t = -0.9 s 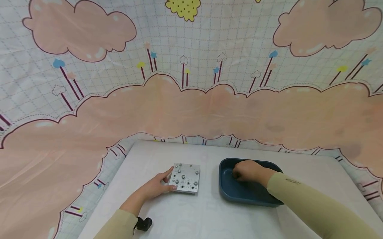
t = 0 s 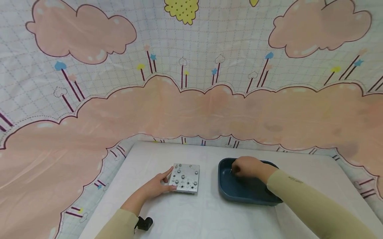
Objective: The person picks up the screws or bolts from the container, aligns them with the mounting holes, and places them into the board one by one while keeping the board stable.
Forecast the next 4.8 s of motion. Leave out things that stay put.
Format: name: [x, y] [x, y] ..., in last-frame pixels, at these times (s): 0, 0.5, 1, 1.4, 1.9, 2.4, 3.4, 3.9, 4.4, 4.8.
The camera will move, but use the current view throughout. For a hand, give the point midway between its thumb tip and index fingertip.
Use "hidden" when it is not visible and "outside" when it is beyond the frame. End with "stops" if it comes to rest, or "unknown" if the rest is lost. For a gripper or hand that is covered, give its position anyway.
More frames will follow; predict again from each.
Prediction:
small silver screw: [235, 172] [231, 169] [215, 168] [196, 169] [179, 172] [174, 172] [175, 172] [176, 167] stops
right hand: [230, 175] [227, 169] [210, 169] [192, 170] [175, 172] [170, 173] [171, 174] [194, 164] [226, 167] [228, 172]

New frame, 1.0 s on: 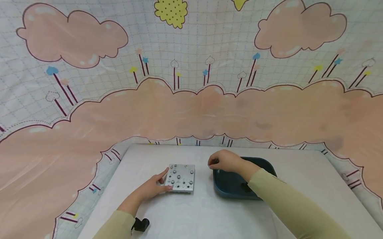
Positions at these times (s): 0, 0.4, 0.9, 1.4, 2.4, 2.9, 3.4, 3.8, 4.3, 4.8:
small silver screw: [209, 167] [191, 168] [174, 172] [169, 173] [171, 172] [172, 168] stops
right hand: [205, 168] [187, 169] [170, 172] [165, 174] [166, 174] [188, 164] [220, 165] [222, 170] [221, 171] [221, 173]

